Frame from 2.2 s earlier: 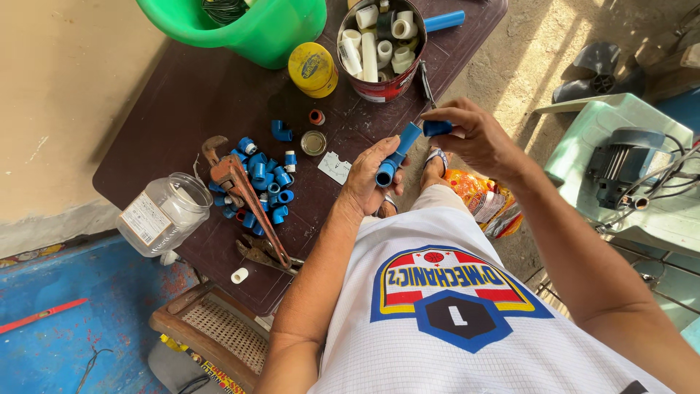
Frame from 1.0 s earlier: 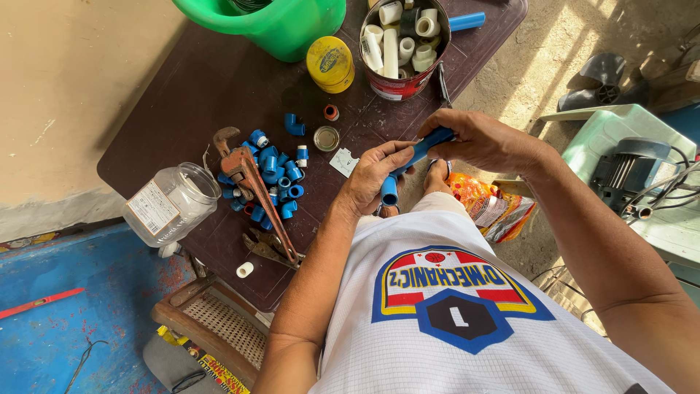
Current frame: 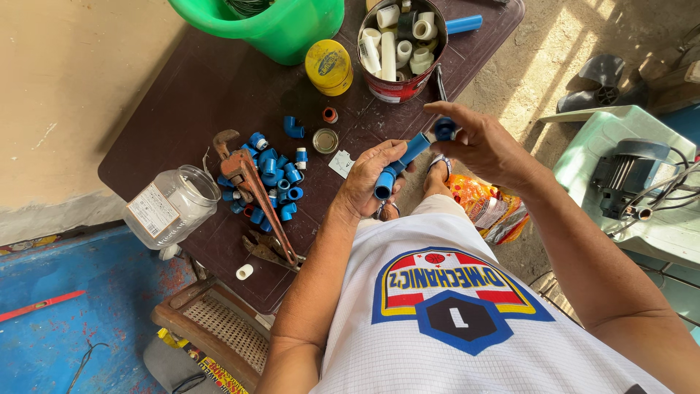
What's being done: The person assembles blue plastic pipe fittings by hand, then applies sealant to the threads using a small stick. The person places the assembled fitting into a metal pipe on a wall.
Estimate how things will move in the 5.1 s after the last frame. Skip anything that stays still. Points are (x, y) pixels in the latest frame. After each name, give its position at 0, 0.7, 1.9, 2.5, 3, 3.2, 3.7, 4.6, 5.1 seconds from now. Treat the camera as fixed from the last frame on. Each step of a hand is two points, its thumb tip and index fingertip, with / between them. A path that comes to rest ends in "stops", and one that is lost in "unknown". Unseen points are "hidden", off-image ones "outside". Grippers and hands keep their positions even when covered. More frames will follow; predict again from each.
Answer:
blue PVC elbow with pipe stubs: (396, 166) (397, 172) (412, 155) (417, 157) (402, 150) (400, 147) (403, 147) (475, 85) outside
small blue PVC adapter fitting: (443, 129) (444, 148) (448, 153) (445, 157) (455, 159) (454, 156) (453, 159) (542, 60) outside
left hand: (397, 144)/(412, 147) (413, 155)/(423, 154) (395, 126)/(425, 138) (404, 125)/(426, 139) (420, 131)/(413, 141) (419, 124)/(410, 138) (409, 128)/(408, 138) (506, 64)/(488, 59) outside
right hand: (435, 148)/(430, 113) (434, 167)/(419, 143) (427, 169)/(439, 150) (428, 172)/(442, 148) (444, 171)/(437, 153) (440, 171)/(442, 152) (447, 158)/(437, 152) (531, 56)/(523, 58) outside

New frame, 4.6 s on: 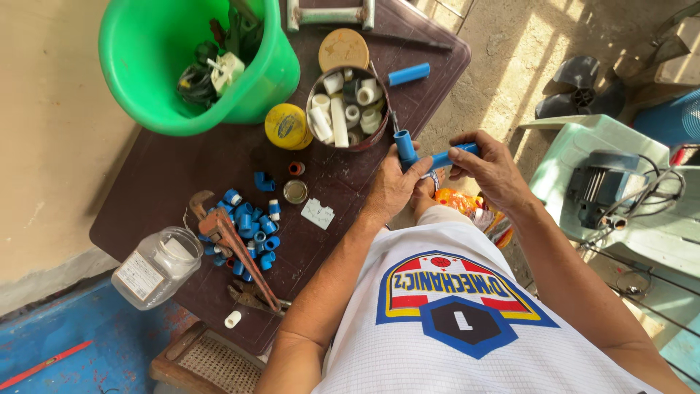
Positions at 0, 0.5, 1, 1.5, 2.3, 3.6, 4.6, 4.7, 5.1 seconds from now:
blue PVC elbow with pipe stubs: (413, 163) (485, 75) outside outside outside outside stops
small blue PVC adapter fitting: (465, 151) (551, 48) outside outside outside outside stops
hacksaw blade: (413, 42) (413, 42) (413, 42) (413, 42) (413, 42) (413, 42) (413, 42) (413, 42) (403, 20)
left hand: (430, 159)/(418, 147) (510, 42)/(496, 55) outside outside outside outside outside outside/(403, 2) (398, 4)/(397, 13)
right hand: (453, 150)/(451, 144) (552, 38)/(540, 36) outside outside outside outside outside outside outside

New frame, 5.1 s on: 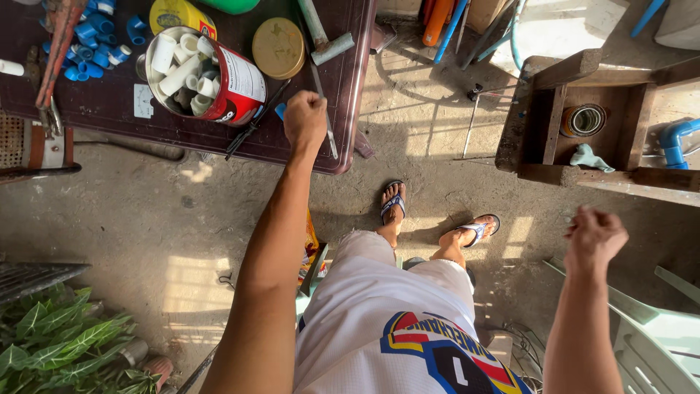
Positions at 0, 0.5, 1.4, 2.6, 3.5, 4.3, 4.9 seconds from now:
pale green striped rag: (590, 159) (590, 159) (600, 151) (657, 153) (676, 179) (649, 161) (616, 165)
hacksaw blade: (325, 109) (429, 154) (622, 276) (630, 240) (688, 260) (684, 257) (649, 259)
left hand: (325, 97)/(318, 100) (423, 182)/(422, 181) (599, 187)/(595, 171) (666, 164)/(654, 162) (637, 193)/(635, 190) (646, 164)/(648, 156) (624, 162)/(621, 161)
right hand: (582, 208)/(579, 210) (458, 179)/(452, 170) (629, 279)/(631, 267) (644, 255)/(630, 247) outside/(683, 255) (693, 275)/(677, 260) (660, 275)/(644, 264)

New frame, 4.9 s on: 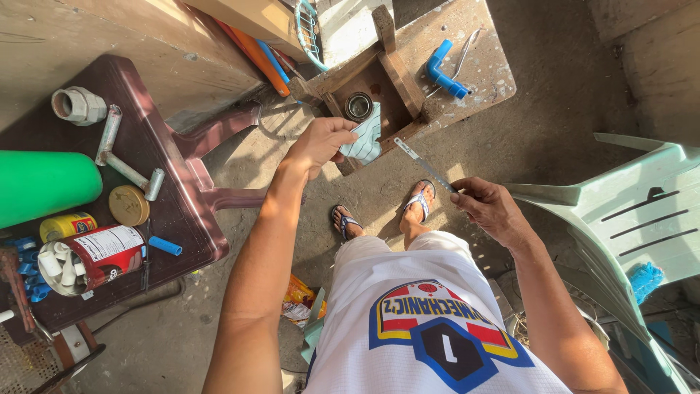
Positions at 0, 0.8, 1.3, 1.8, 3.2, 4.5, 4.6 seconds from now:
pale green striped rag: (364, 137) (385, 139) (363, 146) (398, 144) (391, 136) (392, 132) (399, 132)
hacksaw blade: (448, 186) (441, 181) (451, 181) (431, 188) (431, 185) (424, 166) (422, 167)
left hand: (357, 135)/(363, 133) (375, 159)/(375, 158) (361, 141)/(366, 132) (378, 160)/(383, 141) (391, 145)/(401, 146) (386, 145)/(394, 145) (392, 146)/(402, 146)
right hand: (451, 197)/(448, 192) (444, 189)/(439, 183) (457, 192)/(458, 186) (433, 193)/(430, 189) (429, 194)/(431, 187) (420, 176)/(417, 158) (418, 176)/(416, 160)

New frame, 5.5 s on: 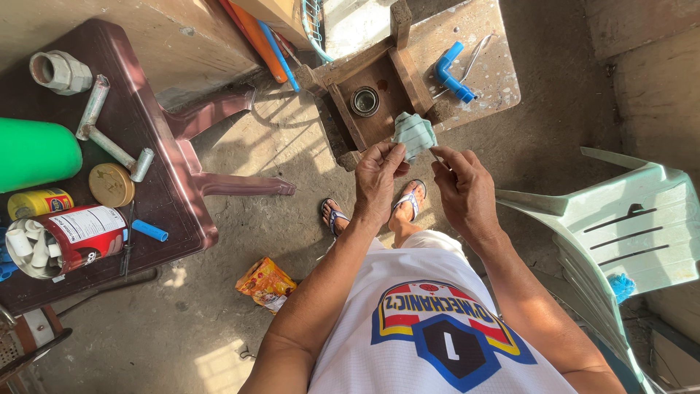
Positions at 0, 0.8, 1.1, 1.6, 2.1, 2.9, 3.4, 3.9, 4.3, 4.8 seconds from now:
pale green striped rag: (415, 135) (404, 138) (401, 140) (395, 141) (394, 144) (397, 141) (396, 140) (404, 140) (404, 136) (402, 133)
hacksaw blade: (439, 161) (430, 168) (429, 171) (431, 169) (451, 200) (443, 196) (430, 180) (419, 165) (422, 158) (422, 161)
right hand: (434, 167)/(433, 152) (424, 174)/(426, 157) (423, 179)/(420, 163) (430, 176)/(429, 165) (441, 177)/(431, 155) (430, 179)/(419, 151) (427, 180)/(414, 149) (419, 174)/(421, 161) (421, 166)/(418, 145) (419, 169)/(413, 148)

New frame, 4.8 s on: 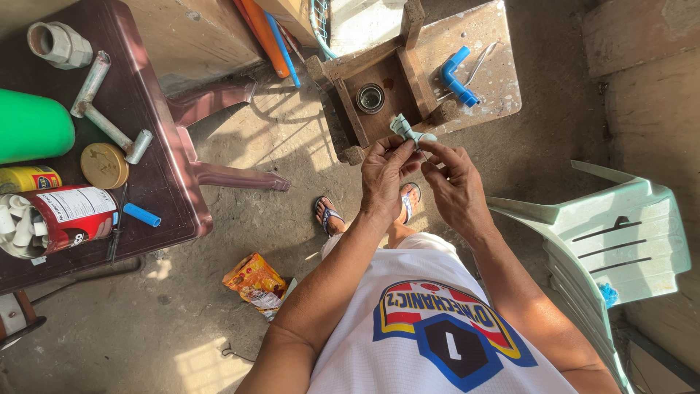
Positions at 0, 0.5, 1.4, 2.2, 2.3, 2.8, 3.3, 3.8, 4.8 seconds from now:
pale green striped rag: (408, 130) (400, 119) (410, 134) (415, 138) (413, 140) (409, 145) (380, 163) (319, 193) (271, 202)
hacksaw blade: (427, 159) (433, 147) (437, 152) (437, 154) (437, 154) (428, 158) (436, 222) (378, 239) (295, 202)
left hand: (409, 145)/(405, 142) (401, 152)/(436, 143) (421, 141)/(423, 140) (417, 149)/(426, 153) (419, 151)/(425, 152) (413, 155)/(421, 162) (373, 171)/(389, 169) (303, 206)/(312, 203) (278, 213)/(280, 205)
right hand: (423, 167)/(418, 145) (430, 158)/(424, 136) (434, 159)/(437, 137) (431, 159)/(435, 146) (431, 159)/(435, 148) (427, 160)/(430, 151) (394, 179)/(387, 167) (333, 206)/(329, 198) (292, 204)/(293, 199)

